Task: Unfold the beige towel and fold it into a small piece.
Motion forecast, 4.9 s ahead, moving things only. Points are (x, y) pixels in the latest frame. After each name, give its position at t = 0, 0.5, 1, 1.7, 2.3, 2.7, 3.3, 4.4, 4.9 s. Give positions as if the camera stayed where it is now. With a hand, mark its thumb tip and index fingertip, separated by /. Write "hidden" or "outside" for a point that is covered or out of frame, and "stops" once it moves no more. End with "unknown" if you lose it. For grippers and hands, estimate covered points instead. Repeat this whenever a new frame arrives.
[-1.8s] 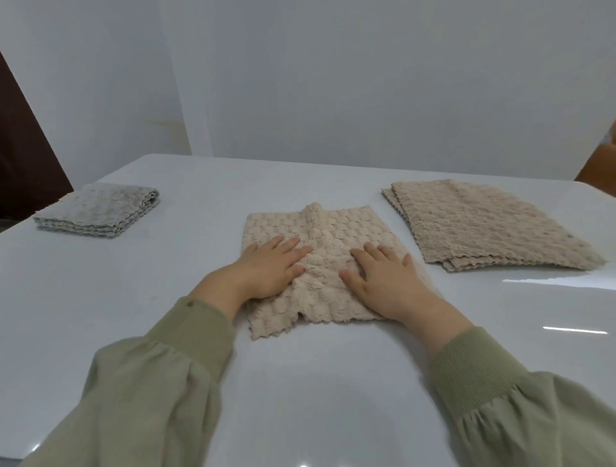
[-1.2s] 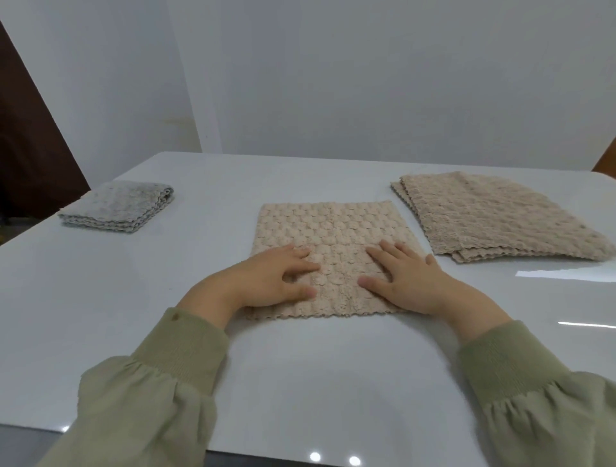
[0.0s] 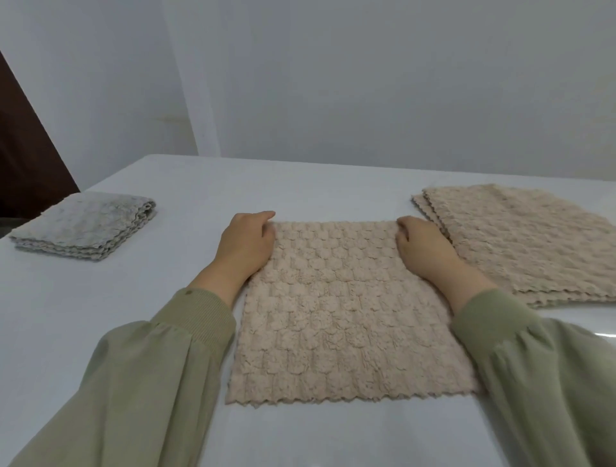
beige textured towel: (345, 300) (344, 304) (354, 299) (353, 305) (354, 281) (353, 278) (352, 282) stops
left hand: (269, 222)/(272, 209) (272, 235)/(276, 209) (263, 222)/(272, 223) (254, 297)/(270, 291) (261, 282)/(267, 271) (256, 281)/(258, 265) (255, 294)/(259, 274) (319, 314)/(318, 311) (308, 312)/(311, 313)
right hand: (402, 227)/(401, 221) (420, 235)/(410, 230) (431, 227)/(415, 226) (445, 286)/(435, 295) (463, 280)/(441, 271) (463, 288)/(450, 280) (452, 291)/(461, 296) (458, 297)/(457, 298) (466, 302)/(458, 303)

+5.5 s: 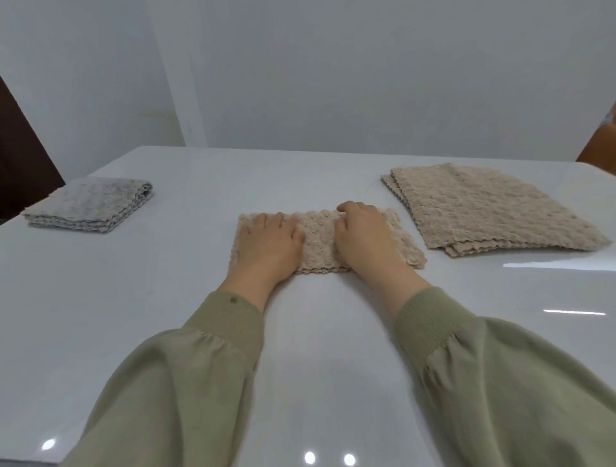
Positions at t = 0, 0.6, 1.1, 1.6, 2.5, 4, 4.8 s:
beige textured towel: (322, 241) (328, 241) (330, 240) (331, 240) (332, 265) (349, 325) (348, 326)
left hand: (298, 226)/(294, 212) (313, 227)/(310, 204) (318, 231)/(311, 205) (335, 251)/(317, 218) (298, 221)/(280, 251) (321, 227)/(317, 211) (301, 226)/(296, 232)
right hand: (343, 213)/(340, 205) (345, 221)/(347, 202) (382, 227)/(386, 220) (377, 236)/(384, 195) (414, 223)/(402, 210) (384, 238)/(375, 239) (376, 224)/(375, 242)

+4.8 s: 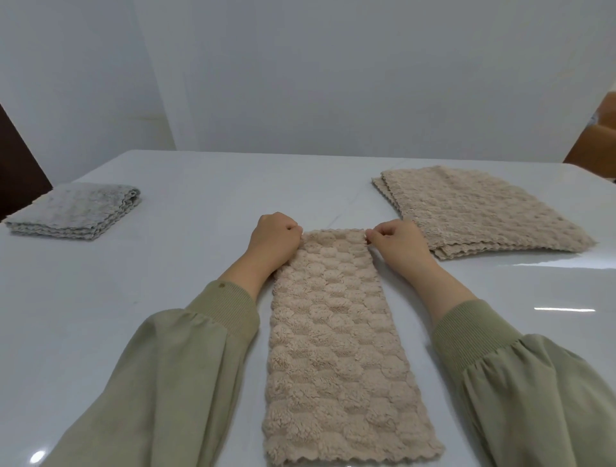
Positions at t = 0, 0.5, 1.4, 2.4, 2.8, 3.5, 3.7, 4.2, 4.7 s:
beige textured towel: (339, 332) (337, 337) (336, 335) (330, 221) (327, 221) (330, 223) (329, 223) (322, 238) (322, 238)
left hand: (291, 231)/(285, 238) (289, 229)/(296, 230) (284, 234)/(284, 230) (297, 221)/(302, 223) (291, 225)/(298, 223) (300, 233)/(299, 228) (307, 249)/(309, 235) (317, 262)/(310, 261) (307, 268)/(307, 266)
right hand: (366, 229)/(366, 247) (359, 234)/(363, 234) (353, 238)/(359, 237) (370, 218)/(365, 221) (366, 228)/(361, 226) (361, 239)/(363, 236) (349, 253)/(350, 242) (344, 260)/(347, 256) (360, 259)/(353, 261)

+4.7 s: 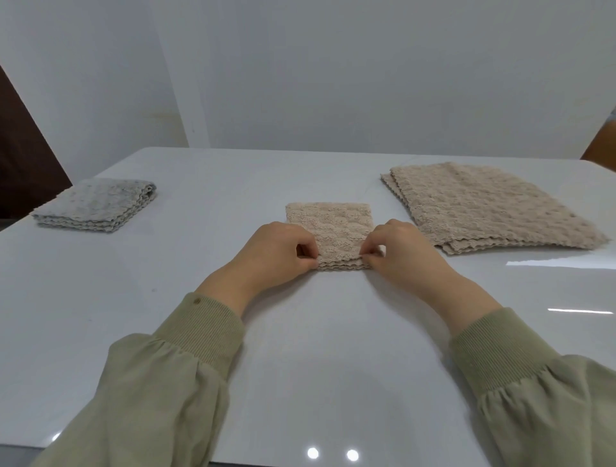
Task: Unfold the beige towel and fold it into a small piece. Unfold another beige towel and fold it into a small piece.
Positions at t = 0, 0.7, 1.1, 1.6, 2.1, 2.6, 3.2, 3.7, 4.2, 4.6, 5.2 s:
beige textured towel: (331, 232) (330, 233) (316, 237) (318, 238) (328, 238) (332, 235) (320, 222) (289, 180) (286, 163) stops
left hand: (316, 261)/(316, 259) (317, 254)/(314, 258) (283, 213)/(293, 222) (286, 208)/(281, 195) (317, 236)/(315, 216) (322, 266)/(323, 227) (294, 241)/(302, 233) (263, 191)/(269, 185) (260, 172)/(266, 166) (266, 189)/(272, 182) (330, 238)/(322, 221)
right hand: (367, 252)/(360, 255) (362, 220)/(366, 237) (321, 222)/(321, 204) (325, 224)/(327, 205) (342, 226)/(341, 210) (352, 240)/(361, 214) (360, 246)/(357, 243) (318, 194)/(315, 195) (307, 175)/(306, 173) (314, 185)/(313, 182) (351, 235)/(354, 232)

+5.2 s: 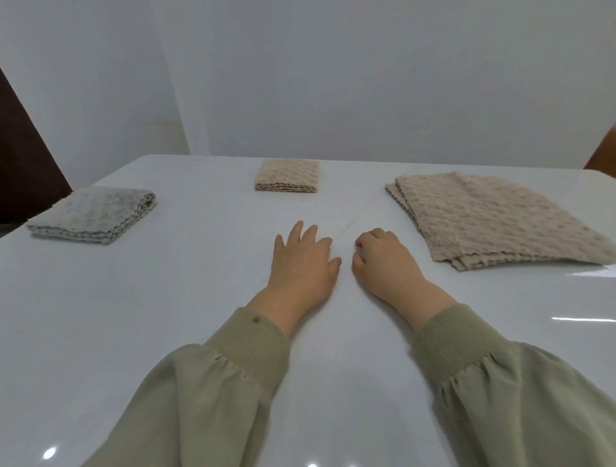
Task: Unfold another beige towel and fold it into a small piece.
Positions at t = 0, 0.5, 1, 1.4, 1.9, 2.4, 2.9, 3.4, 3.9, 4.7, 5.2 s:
beige textured towel: (485, 216) (485, 216) (485, 216) (487, 212) (469, 231) (451, 238) (451, 239) (359, 277) (340, 287) (339, 274) (328, 271)
left hand: (335, 253)/(327, 234) (346, 264)/(328, 240) (342, 260)/(325, 237) (342, 260)/(325, 236) (335, 256)/(323, 241) (310, 247)/(314, 234) (287, 255)/(297, 241) (281, 230)/(286, 218) (325, 248)/(324, 228) (340, 290)/(329, 251) (322, 291)/(316, 248)
right hand: (357, 249)/(360, 245) (415, 257)/(417, 245) (434, 257)/(432, 242) (452, 244)/(450, 231) (407, 222)/(406, 231) (395, 246)/(391, 257) (387, 251)/(407, 252) (351, 243)/(352, 231) (326, 277)/(338, 252) (349, 255)/(366, 230) (339, 288)/(355, 247)

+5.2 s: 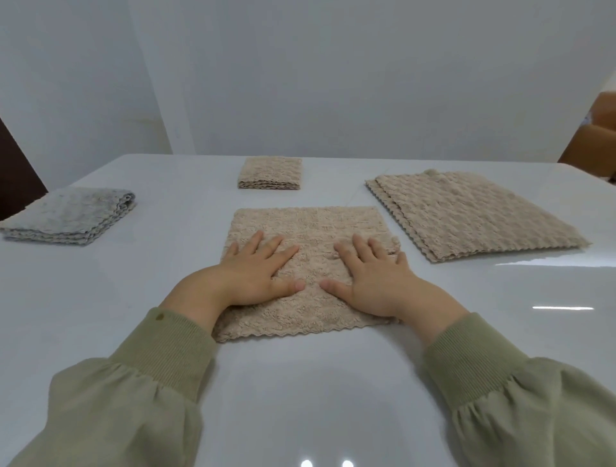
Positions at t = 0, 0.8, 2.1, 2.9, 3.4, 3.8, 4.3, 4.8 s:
beige textured towel: (314, 267) (315, 272) (311, 275) (311, 277) (316, 270) (318, 252) (322, 245) (325, 245)
left hand: (303, 283)/(298, 242) (305, 330)/(310, 260) (250, 219)/(246, 206) (257, 227)/(271, 204) (255, 208)/(258, 207) (242, 198)/(255, 187) (249, 218)/(255, 213) (295, 263)/(292, 235)
right hand: (320, 280)/(336, 240) (333, 279)/(339, 247) (363, 222)/(370, 214) (353, 228)/(352, 201) (381, 199)/(378, 209) (380, 193)/(369, 178) (403, 202)/(392, 196) (368, 256)/(375, 237)

